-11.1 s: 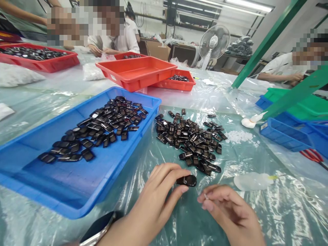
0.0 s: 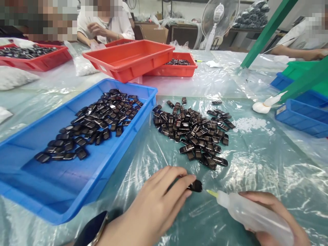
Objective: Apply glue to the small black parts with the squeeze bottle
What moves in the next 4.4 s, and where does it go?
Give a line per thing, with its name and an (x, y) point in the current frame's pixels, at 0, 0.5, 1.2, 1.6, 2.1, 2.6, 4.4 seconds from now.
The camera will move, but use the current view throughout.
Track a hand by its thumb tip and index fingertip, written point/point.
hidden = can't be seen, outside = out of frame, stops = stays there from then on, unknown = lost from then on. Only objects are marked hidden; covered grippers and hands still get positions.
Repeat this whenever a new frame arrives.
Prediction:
translucent squeeze glue bottle: hidden (272, 167) (266, 172) (266, 172) (266, 172) (266, 172) (248, 168)
small black plastic part: (194, 185) (177, 165) (177, 173) (179, 175) (187, 185) (194, 193) hidden
left hand: (186, 188)/(195, 179) (172, 173)/(184, 161) (172, 181)/(183, 167) (175, 183)/(188, 170) (182, 191)/(195, 179) (187, 198)/(200, 187) (184, 175)/(189, 152)

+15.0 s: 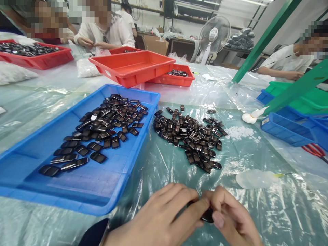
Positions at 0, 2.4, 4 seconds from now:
left hand: (203, 220)/(210, 207) (194, 190)/(192, 175) (179, 192)/(179, 186)

